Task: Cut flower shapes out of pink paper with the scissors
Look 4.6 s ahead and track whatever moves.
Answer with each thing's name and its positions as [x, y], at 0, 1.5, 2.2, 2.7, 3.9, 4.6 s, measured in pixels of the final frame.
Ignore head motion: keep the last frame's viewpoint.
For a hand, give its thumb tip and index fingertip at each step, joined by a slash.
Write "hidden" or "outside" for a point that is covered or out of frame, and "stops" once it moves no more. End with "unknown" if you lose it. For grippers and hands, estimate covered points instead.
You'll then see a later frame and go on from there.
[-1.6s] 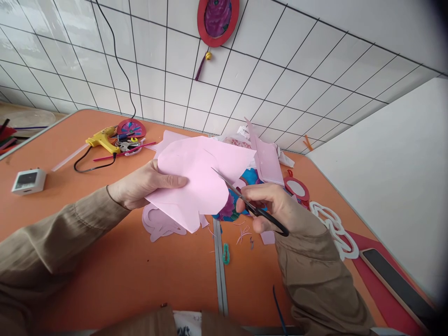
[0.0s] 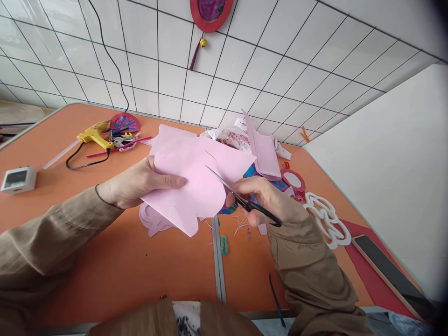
black-handled scissors: [241, 197] [239, 195] [239, 193] [239, 191] [239, 189] [237, 187]
left hand: [191, 181]/[198, 167] [192, 181]/[199, 165] [190, 181]/[198, 172] [191, 180]/[198, 173] [194, 179]/[198, 171] [195, 180]/[197, 177]
right hand: [256, 231]/[231, 209] [244, 227]/[231, 209] [246, 225]/[231, 206] [247, 221]/[230, 206] [242, 211]/[239, 202] [234, 204]/[228, 201]

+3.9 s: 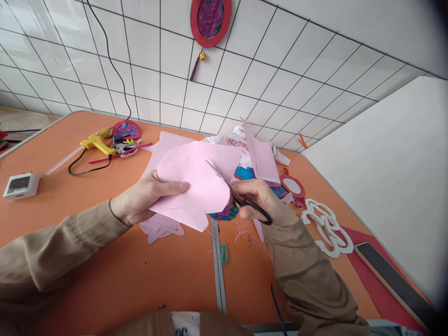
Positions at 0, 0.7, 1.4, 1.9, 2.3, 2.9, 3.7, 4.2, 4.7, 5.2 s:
black-handled scissors: [238, 196] [235, 194] [230, 194] [229, 194] [229, 194] [230, 193] hidden hidden hidden [239, 194]
left hand: [194, 185]/[198, 178] [195, 187]/[197, 184] [193, 190]/[195, 187] [193, 190]/[196, 185] [193, 189]/[195, 187] [193, 189]/[194, 187] [193, 190]/[198, 186] [194, 190]/[199, 190] [196, 189]/[201, 191] [197, 190]/[200, 196]
right hand: [241, 218]/[238, 209] [233, 210]/[228, 207] [226, 211]/[227, 208] [223, 211]/[225, 209] [223, 210]/[219, 207] [224, 210]/[223, 208] unknown

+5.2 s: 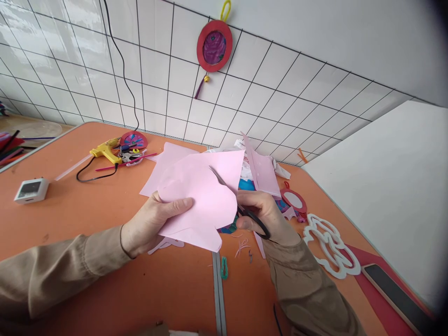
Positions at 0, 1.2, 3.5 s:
pink paper sheet with petal-shaped cuts: [198, 197] [195, 190] [204, 227]
black-handled scissors: [240, 205] [245, 205] [212, 264]
left hand: [199, 200]/[202, 206] [192, 194]/[196, 182] [201, 229]/[205, 215]
right hand: [235, 225]/[229, 217] [246, 226]/[243, 219] [221, 224]/[211, 200]

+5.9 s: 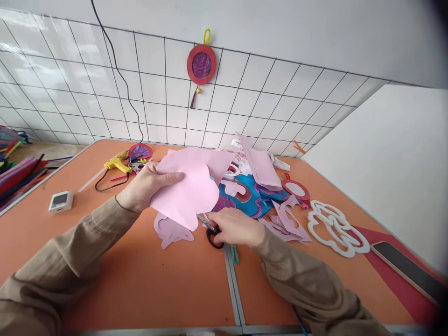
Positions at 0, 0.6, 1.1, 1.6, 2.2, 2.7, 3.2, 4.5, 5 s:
pink paper sheet with petal-shaped cuts: [188, 184] [184, 178] [186, 180] [195, 190] [194, 186] [196, 189] [202, 199] stops
black-handled scissors: [211, 229] [217, 225] [245, 172] [264, 172] [240, 187] [229, 188] stops
left hand: [188, 175]/[186, 169] [181, 169]/[182, 165] [184, 171]/[185, 167] [193, 182]/[193, 180] [190, 176]/[191, 174] [193, 179]/[192, 180] [201, 189]/[200, 193] stops
right hand: [218, 240]/[217, 231] [222, 231]/[213, 219] [246, 175]/[241, 171] [267, 205]/[255, 189] [260, 210]/[238, 202] [237, 204]/[228, 207] [233, 204]/[227, 205] [232, 206]/[220, 201] [237, 207]/[229, 206]

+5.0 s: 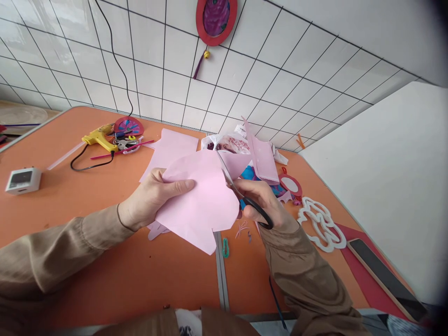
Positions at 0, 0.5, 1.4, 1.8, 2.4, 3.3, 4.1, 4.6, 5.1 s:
pink paper sheet with petal-shaped cuts: [200, 196] [200, 196] [201, 198] [201, 198] [201, 198] [202, 199] [201, 202] [201, 205] [201, 206]
right hand: [244, 212]/[230, 204] [237, 209]/[220, 197] [229, 204]/[224, 204] [226, 205]/[220, 200] [228, 205]/[222, 201] [229, 208]/[227, 204] [233, 211]/[229, 205] unknown

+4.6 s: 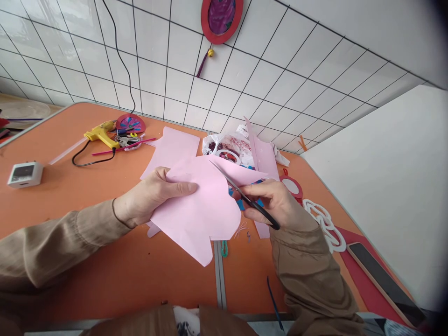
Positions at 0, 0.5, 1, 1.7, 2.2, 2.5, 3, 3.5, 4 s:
left hand: [202, 187]/[202, 189] [202, 188]/[204, 190] [204, 186]/[205, 189] [203, 187]/[205, 189] [203, 188]/[202, 191] [202, 190]/[198, 195] stops

